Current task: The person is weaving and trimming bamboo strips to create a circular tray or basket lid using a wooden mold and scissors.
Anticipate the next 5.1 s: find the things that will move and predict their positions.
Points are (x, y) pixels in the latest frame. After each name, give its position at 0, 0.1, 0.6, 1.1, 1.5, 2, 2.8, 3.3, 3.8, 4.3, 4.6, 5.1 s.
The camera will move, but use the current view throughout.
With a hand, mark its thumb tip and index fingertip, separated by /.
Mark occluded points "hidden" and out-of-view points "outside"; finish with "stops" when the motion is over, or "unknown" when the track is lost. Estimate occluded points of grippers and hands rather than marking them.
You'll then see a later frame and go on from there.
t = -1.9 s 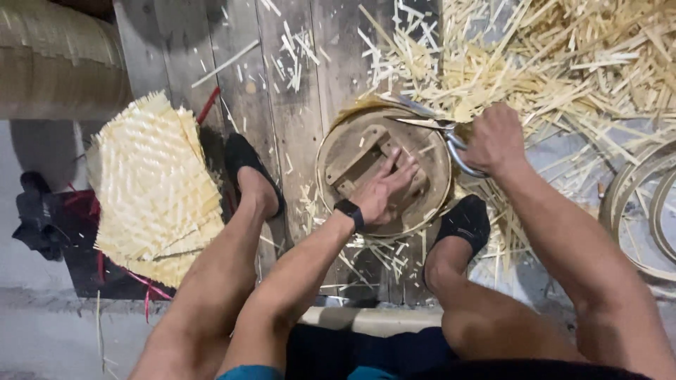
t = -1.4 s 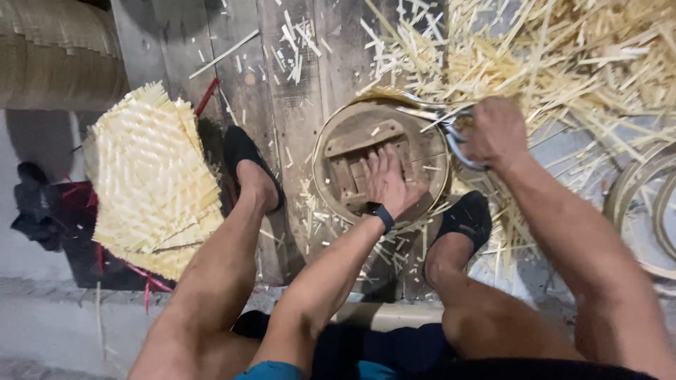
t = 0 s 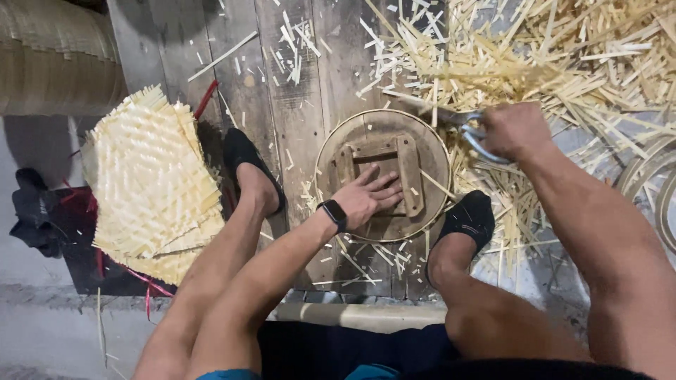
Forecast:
metal scissors: (461, 120) (480, 114) (525, 106) stops
round wooden mold: (382, 175) (382, 178) (387, 181) (383, 187) (379, 177) (380, 178) (385, 141) (420, 184) (527, 168) (409, 161) (402, 162) hidden
round woven bamboo tray: (382, 175) (382, 178) (387, 181) (383, 187) (379, 177) (380, 178) (385, 142) (363, 152) outside hidden hidden hidden
woven bamboo sheet: (151, 174) (151, 174) (151, 174) (151, 174) (151, 174) (151, 174) (151, 174) (151, 174) (151, 174) (139, 209) (125, 208) (382, 138)
left hand: (374, 208)/(404, 193) (373, 210)/(403, 193) (404, 115)/(403, 105) (392, 118)/(383, 110) (325, 153)/(321, 151) (327, 205)/(329, 208) (326, 168)/(328, 172) (309, 179)/(310, 170) (327, 84)/(326, 80) (204, 190)/(184, 193) (137, 192)/(143, 194) (354, 226)/(356, 218)
right hand: (477, 137)/(497, 130) (489, 133)/(509, 133) (463, 163)/(469, 160) (437, 191)/(455, 189) (464, 167)/(474, 155) (439, 185)/(445, 177) (428, 175)/(447, 153) (447, 190)/(432, 164) (538, 223)/(508, 191) (473, 150)/(452, 139) (473, 177)/(454, 152) (500, 144)/(500, 159)

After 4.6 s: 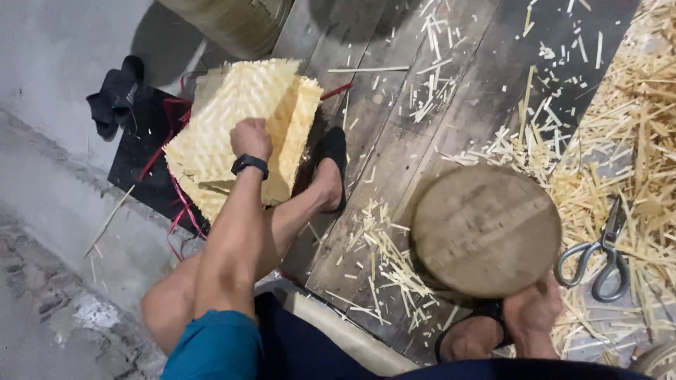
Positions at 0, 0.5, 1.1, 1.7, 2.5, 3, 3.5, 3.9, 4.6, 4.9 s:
round wooden mold: (486, 230) hidden hidden (453, 198) hidden hidden hidden hidden hidden hidden
woven bamboo sheet: (241, 125) (475, 202) (473, 207) (497, 209) (446, 187) (468, 203) stops
thin bamboo hoop: hidden hidden hidden hidden outside outside outside (633, 143) (637, 153) (459, 351)
left hand: (260, 120)/(260, 124) (421, 255)/(427, 249) (407, 191)/(397, 188) (431, 213)/(425, 215) (402, 185)/(384, 182) (485, 172)/(475, 123) (536, 113)/(527, 62) (437, 63)/(459, 87) (445, 162)/(489, 164) (429, 203)/(456, 239)
right hand: (548, 276)/(534, 248) (560, 267)/(553, 279) (486, 248)/(516, 231) (447, 236)/(464, 207) outside outside unknown

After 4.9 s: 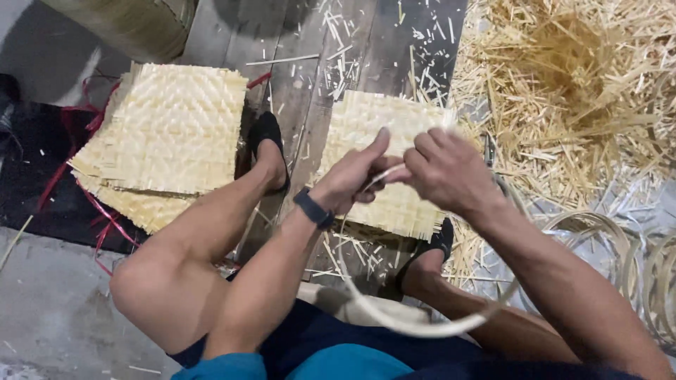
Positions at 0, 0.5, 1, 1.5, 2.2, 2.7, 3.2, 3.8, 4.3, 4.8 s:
woven bamboo sheet: (386, 164) (386, 164) (386, 164) (386, 164) (386, 164) (386, 164) (386, 164) (386, 164) (386, 164) (426, 137)
thin bamboo hoop: (431, 248) (401, 268) (405, 181) (423, 158) (403, 154) (403, 125) (401, 138) (399, 144) (398, 144) (423, 140)
left hand: (381, 131)/(406, 162) (365, 160)/(354, 209) (336, 146)/(361, 171) (337, 100)/(340, 120) (336, 89)/(331, 108) (329, 90)/(335, 103) (341, 128)/(340, 116) (342, 128)/(340, 119) (339, 131)/(337, 126) (416, 86)/(406, 88)
right hand: (394, 180)/(417, 155) (353, 211)/(380, 199) (419, 139)/(434, 133) (531, 143)/(520, 123) (492, 152)/(484, 135) (482, 143)/(480, 125) (457, 154)/(462, 145) (457, 153)/(460, 151) (456, 156)/(458, 156) (364, 187)/(379, 153)

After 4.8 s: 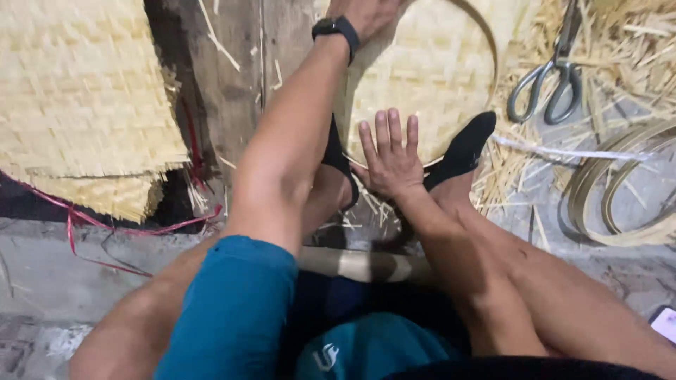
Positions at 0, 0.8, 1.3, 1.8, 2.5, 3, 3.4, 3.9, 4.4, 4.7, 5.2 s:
metal scissors: (557, 65) (557, 65) (557, 65) (557, 65) (557, 65) (523, 103) (510, 159) (495, 135) (480, 113) (481, 109) (480, 101)
round wooden mold: hidden hidden hidden hidden (404, 122) (394, 133) (398, 130) (400, 130) stops
woven bamboo sheet: (425, 82) (397, 109) (385, 104) (393, 112) (399, 120) (387, 133) (390, 132) stops
thin bamboo hoop: (420, 82) (397, 111) (385, 104) (393, 112) (399, 122) (387, 135) (390, 132) stops
left hand: (403, 2)/(390, 6) (383, 12)/(373, 20) (296, 72)/(281, 63) (308, 82)/(321, 89) (331, 91)/(323, 84) (394, 79)/(381, 58) (412, 83)/(370, 56) (435, 113)/(383, 88) (438, 138)/(408, 87) (437, 149)/(415, 88) (425, 165)/(429, 100)
right hand: (350, 164)/(362, 122) (476, 34)/(467, 55) (575, 50)/(571, 76) (490, 111)/(478, 114) (500, 119)/(490, 113) (502, 138)/(524, 122) (483, 174)/(499, 173) (474, 150)/(498, 146) (474, 136)/(498, 130) (473, 131)/(499, 121) (483, 124)/(499, 116)

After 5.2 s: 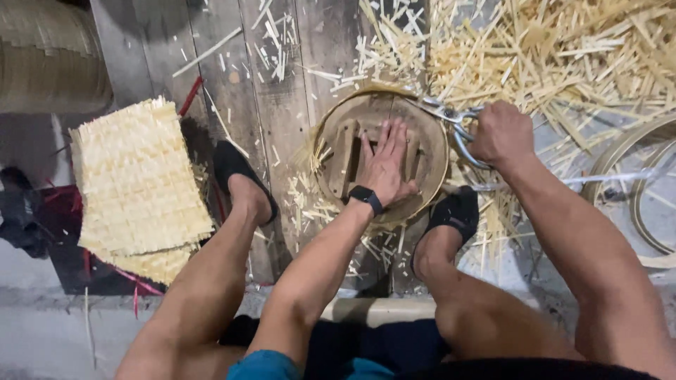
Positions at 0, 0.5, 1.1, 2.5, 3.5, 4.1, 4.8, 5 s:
metal scissors: (449, 116) (460, 115) (433, 116) (432, 113) (456, 120) (520, 92) (515, 114) (515, 114)
round wooden mold: (381, 157) (373, 153) (372, 159) (370, 155) (363, 154) (368, 154) (375, 171) (372, 167)
woven bamboo sheet: (381, 157) (373, 153) (372, 159) (370, 156) (364, 154) (368, 154) (375, 172) (373, 167)
thin bamboo hoop: (381, 157) (373, 153) (372, 159) (370, 156) (364, 154) (368, 154) (375, 172) (373, 167)
left hand: (412, 187)/(398, 126) (388, 201)/(410, 143) (414, 171)/(373, 141) (407, 164)/(364, 124) (392, 198)/(391, 158) (401, 160)/(381, 142) (379, 96)/(363, 92) (323, 127)/(315, 137)
right hand: (472, 135)/(488, 122) (470, 132)/(488, 122) (440, 135)/(477, 115) (446, 138)/(475, 118) (452, 134)/(484, 127) (500, 123)/(536, 114) (432, 160)/(439, 160) (431, 184)/(439, 173)

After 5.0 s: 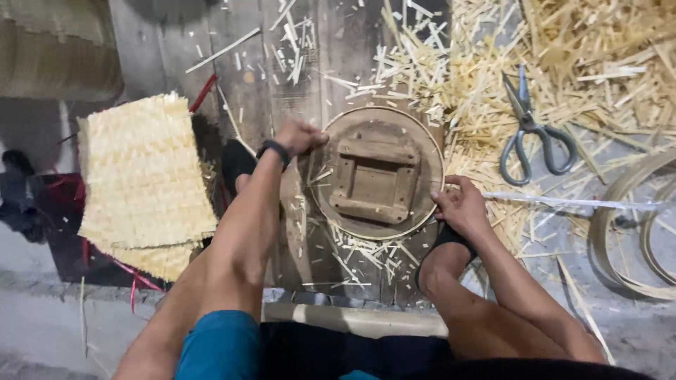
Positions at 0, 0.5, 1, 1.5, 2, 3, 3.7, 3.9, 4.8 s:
round wooden mold: (376, 172) (388, 153) (375, 142) (380, 169) (463, 153) (388, 147) hidden hidden hidden
woven bamboo sheet: (376, 172) (387, 153) (375, 143) (339, 168) outside hidden hidden hidden hidden
thin bamboo hoop: (376, 172) (387, 153) (375, 143) (344, 167) outside hidden hidden hidden hidden
woven bamboo sheet: (146, 171) (146, 171) (146, 171) (146, 171) (146, 171) (53, 161) (383, 153) (383, 146) (377, 149)
left hand: (330, 129)/(321, 138) (328, 178)/(327, 180) (351, 201)/(348, 198) (315, 195)/(315, 188) (321, 112)/(311, 108) (123, 156)/(117, 145) (318, 165)/(309, 165) (319, 165)/(308, 161) (317, 169)/(304, 168)
right hand: (434, 195)/(442, 184) (450, 183)/(453, 174) (428, 175)/(438, 174) (394, 187)/(396, 176) (532, 195)/(507, 203) (463, 169)/(466, 161) (437, 170)/(449, 163) (432, 165)/(470, 134) (376, 190)/(376, 155)

